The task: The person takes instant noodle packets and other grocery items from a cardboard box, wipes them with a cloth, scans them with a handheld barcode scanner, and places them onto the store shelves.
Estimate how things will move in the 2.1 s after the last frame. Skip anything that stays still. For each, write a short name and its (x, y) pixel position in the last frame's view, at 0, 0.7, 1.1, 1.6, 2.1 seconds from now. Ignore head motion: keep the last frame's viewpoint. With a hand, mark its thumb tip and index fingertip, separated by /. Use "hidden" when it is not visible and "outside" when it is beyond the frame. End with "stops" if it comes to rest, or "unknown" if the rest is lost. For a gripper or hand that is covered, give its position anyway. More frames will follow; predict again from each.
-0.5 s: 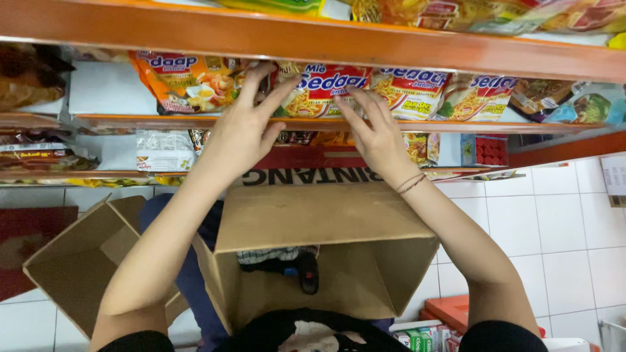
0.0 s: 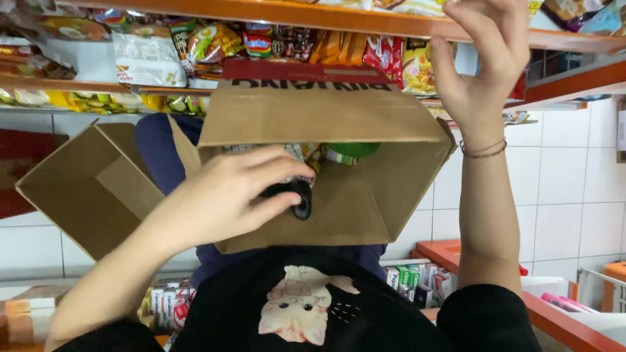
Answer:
black and white checkered cloth: (245, 150) (245, 150) (266, 178) (261, 179) (285, 186)
left hand: (291, 198)/(301, 170) (275, 193)/(273, 186) (268, 163)/(253, 133) (278, 143)/(269, 130) (274, 158)/(274, 142)
right hand: (438, 40)/(448, 18) (357, 177)/(352, 164) (326, 169)/(320, 154) (320, 170)/(317, 160) (304, 154)/(322, 139)

